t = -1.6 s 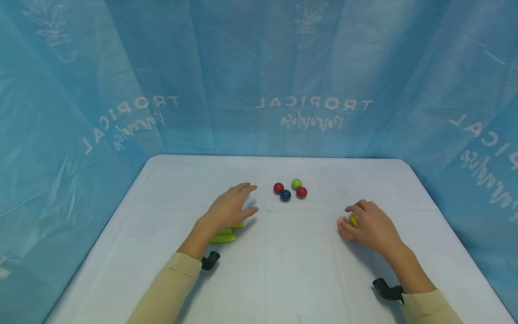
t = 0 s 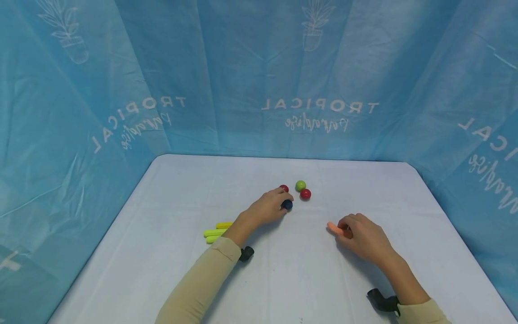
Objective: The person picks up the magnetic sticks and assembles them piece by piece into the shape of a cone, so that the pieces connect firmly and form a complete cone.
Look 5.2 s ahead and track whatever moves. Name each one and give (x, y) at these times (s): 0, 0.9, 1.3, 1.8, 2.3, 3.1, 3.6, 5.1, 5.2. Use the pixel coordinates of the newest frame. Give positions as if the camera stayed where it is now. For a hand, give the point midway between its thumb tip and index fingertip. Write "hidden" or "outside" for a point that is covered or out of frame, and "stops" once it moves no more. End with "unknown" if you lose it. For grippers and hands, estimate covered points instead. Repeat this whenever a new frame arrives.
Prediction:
dark blue magnetic ball: (287, 205) (285, 213) (287, 217) stops
peach curved magnetic stick: (336, 229) (323, 231) (318, 231) (306, 232) (300, 233) (299, 234) (296, 236) stops
left hand: (284, 206) (282, 214) (283, 217) stops
right hand: (332, 232) (320, 231) (313, 232) (302, 234) (296, 236) (295, 236) (292, 238) (333, 225) (338, 226)

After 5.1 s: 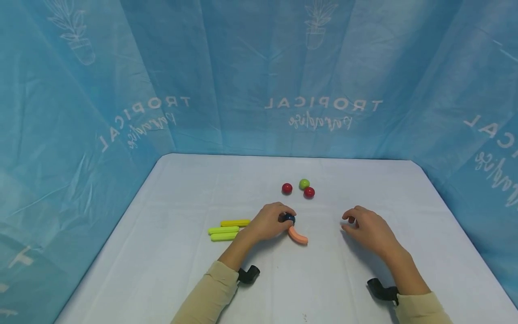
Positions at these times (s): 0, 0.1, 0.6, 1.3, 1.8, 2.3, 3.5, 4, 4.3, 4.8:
peach curved magnetic stick: hidden hidden (358, 229) (345, 226) (340, 222) (333, 219) (312, 220) (305, 219) stops
right hand: (337, 223) (341, 224) (348, 231) (335, 223) (329, 222) (326, 220) (306, 221) (300, 220) stops

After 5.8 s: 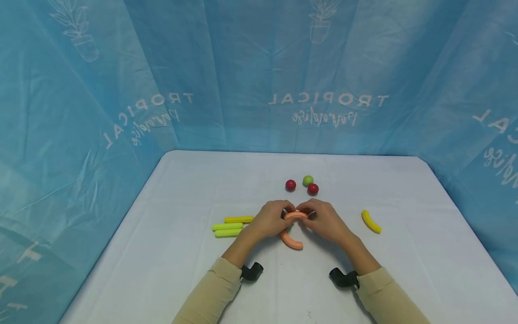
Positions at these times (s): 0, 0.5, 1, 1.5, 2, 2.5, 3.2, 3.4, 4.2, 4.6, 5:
red magnetic ball: (312, 189) (312, 189) (313, 189) (311, 194) (311, 200) (309, 211) (308, 215) stops
right hand: (291, 215) (302, 202) (309, 188) (305, 192) (304, 200) (302, 210) (301, 214) (301, 214) (301, 213) (303, 206) (305, 199)

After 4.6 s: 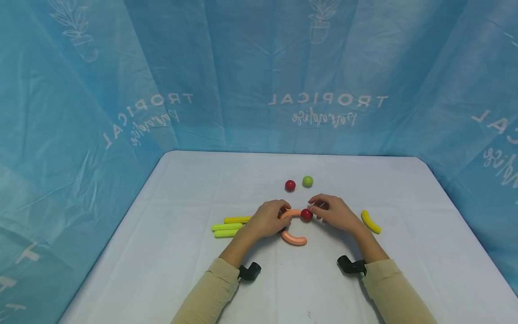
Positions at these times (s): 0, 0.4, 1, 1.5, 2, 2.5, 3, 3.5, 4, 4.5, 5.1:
green magnetic ball: (308, 182) (308, 182) (308, 182) (308, 182) (307, 182) (305, 184) (310, 190) (313, 195) (316, 202) (318, 210) (319, 220)
left hand: (285, 213) (285, 214) (293, 231) (290, 243) (289, 241) (289, 241) (290, 240) stops
right hand: (303, 206) (304, 200) (310, 188) (310, 182) (304, 182) (301, 183) (305, 190) (308, 195) (310, 202) (313, 209) (314, 221)

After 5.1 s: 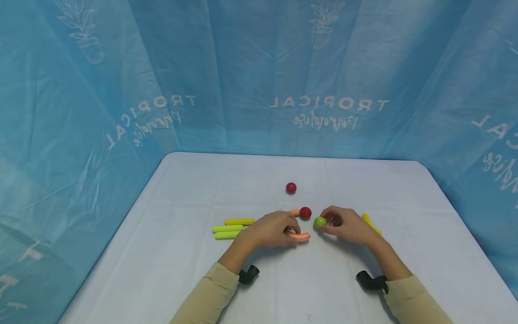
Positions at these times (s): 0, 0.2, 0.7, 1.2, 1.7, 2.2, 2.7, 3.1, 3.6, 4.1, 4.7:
green magnetic ball: (320, 222) (319, 224) (316, 229) (313, 234) stops
yellow curved magnetic stick: (371, 224) (371, 224) (371, 224) (371, 224) (369, 223) (367, 223) (354, 220) (342, 220) (332, 220) (323, 221) (318, 221)
right hand: (314, 223) (314, 225) (311, 230) (308, 234) (338, 221) (357, 224) (347, 218) (336, 218) (325, 213) (316, 214) (312, 215)

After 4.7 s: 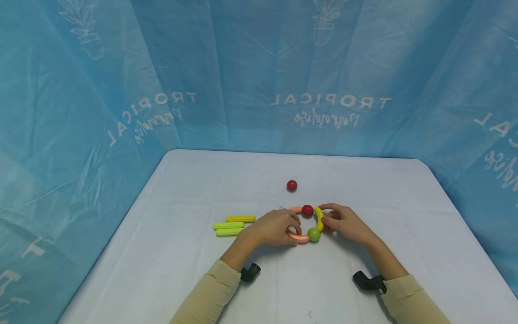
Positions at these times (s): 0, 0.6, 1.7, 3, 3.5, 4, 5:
peach curved magnetic stick: (298, 238) (298, 240) (298, 240) (291, 245) (289, 244) (283, 235) (279, 235)
green magnetic ball: (314, 234) (314, 237) (314, 236) (309, 248) (308, 248) (299, 244) (294, 245)
yellow curved magnetic stick: (320, 219) (318, 220) (317, 219) (318, 237) (318, 238) (312, 238) (309, 238)
yellow straight magnetic stick: (240, 219) (240, 219) (240, 219) (250, 220) (252, 210) (256, 199) (280, 201)
left hand: (293, 240) (293, 241) (291, 229) (250, 216) (251, 212) (257, 195) (276, 195)
right hand: (313, 213) (309, 216) (308, 216) (306, 217) stops

